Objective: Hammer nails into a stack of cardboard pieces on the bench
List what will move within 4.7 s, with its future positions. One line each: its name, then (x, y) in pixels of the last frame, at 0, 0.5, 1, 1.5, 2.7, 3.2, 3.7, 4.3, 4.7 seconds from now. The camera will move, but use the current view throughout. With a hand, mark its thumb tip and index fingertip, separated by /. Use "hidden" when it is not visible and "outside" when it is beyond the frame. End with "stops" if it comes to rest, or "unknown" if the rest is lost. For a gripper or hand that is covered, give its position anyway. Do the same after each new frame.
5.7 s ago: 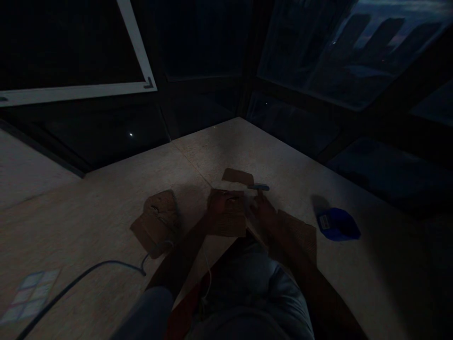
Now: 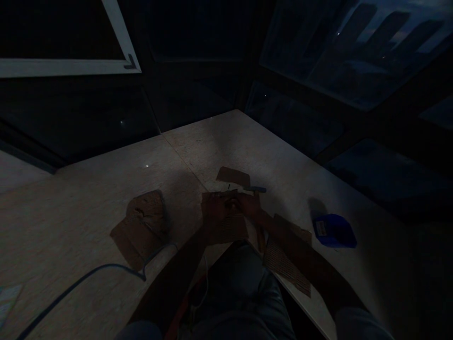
bunch of dark nails: (231, 196) (230, 192) (228, 190) (226, 189) (226, 189) (226, 189) (224, 189) (227, 186) (227, 187)
left hand: (233, 203)/(232, 198) (233, 203)/(231, 201) (234, 204)/(225, 189) (231, 206)/(219, 183) (232, 207)/(220, 184) (231, 206)/(219, 184) (233, 207)/(215, 183) (233, 206)/(215, 183) (236, 212)/(225, 190)
right hand: (232, 203)/(231, 198) (234, 199)/(234, 193) (227, 191)/(227, 186) (221, 205)/(220, 198) (222, 198)/(221, 192) (219, 204)/(218, 198) (221, 188)/(220, 183) (218, 197)/(219, 191) (222, 184)/(222, 179)

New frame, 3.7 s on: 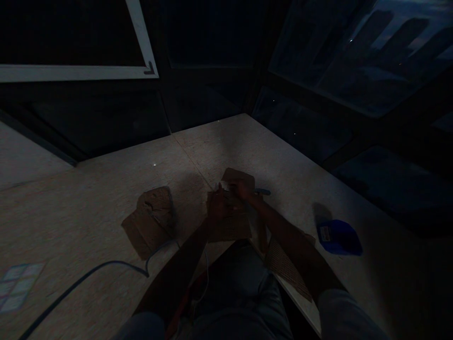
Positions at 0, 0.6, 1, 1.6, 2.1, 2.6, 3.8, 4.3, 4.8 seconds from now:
small cardboard strip with label: hidden hidden hidden (225, 204) (193, 197) (213, 217) (211, 205) (203, 194) (195, 184)
left hand: (236, 207)/(221, 183) (237, 206)/(220, 183) (240, 212)/(229, 190) (236, 205)/(229, 189) (185, 188)/(203, 182) (212, 212)/(211, 209) (212, 223)/(207, 215) unknown
right hand: (226, 188)/(225, 183) (223, 197)/(223, 191) (227, 184)/(227, 180) (251, 209)/(248, 203) (243, 217)/(241, 210) (237, 217)/(234, 209) (260, 231)/(248, 227) (271, 261)/(282, 243) (281, 271)/(280, 252)

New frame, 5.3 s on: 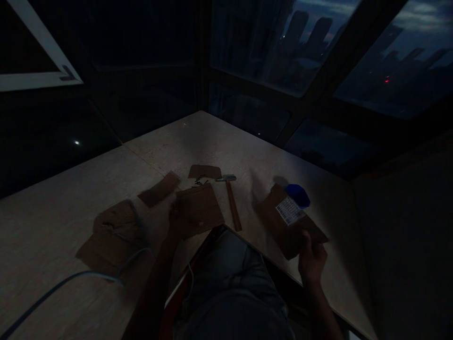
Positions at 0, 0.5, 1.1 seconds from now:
large cardboard sheet with shipping label: (290, 221) (268, 224) (263, 223)
left hand: (200, 223)/(187, 200) (195, 217)/(185, 202) (188, 213)/(187, 203)
right hand: (303, 233)/(298, 233) (286, 225)/(286, 222) (278, 224)/(282, 221)

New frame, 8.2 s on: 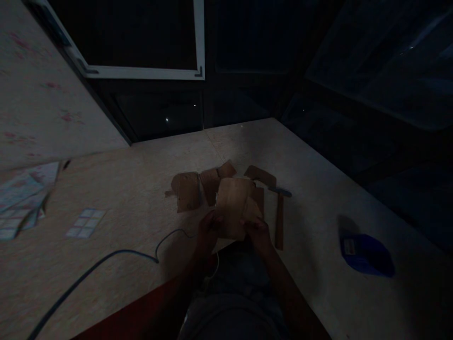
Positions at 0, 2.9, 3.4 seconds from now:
torn rounded cardboard piece: (185, 190) hidden (208, 195)
creased cardboard piece: (234, 207) (255, 206) (243, 206)
right hand: (240, 220)/(241, 220) (268, 218)/(272, 205) (251, 217)/(254, 207)

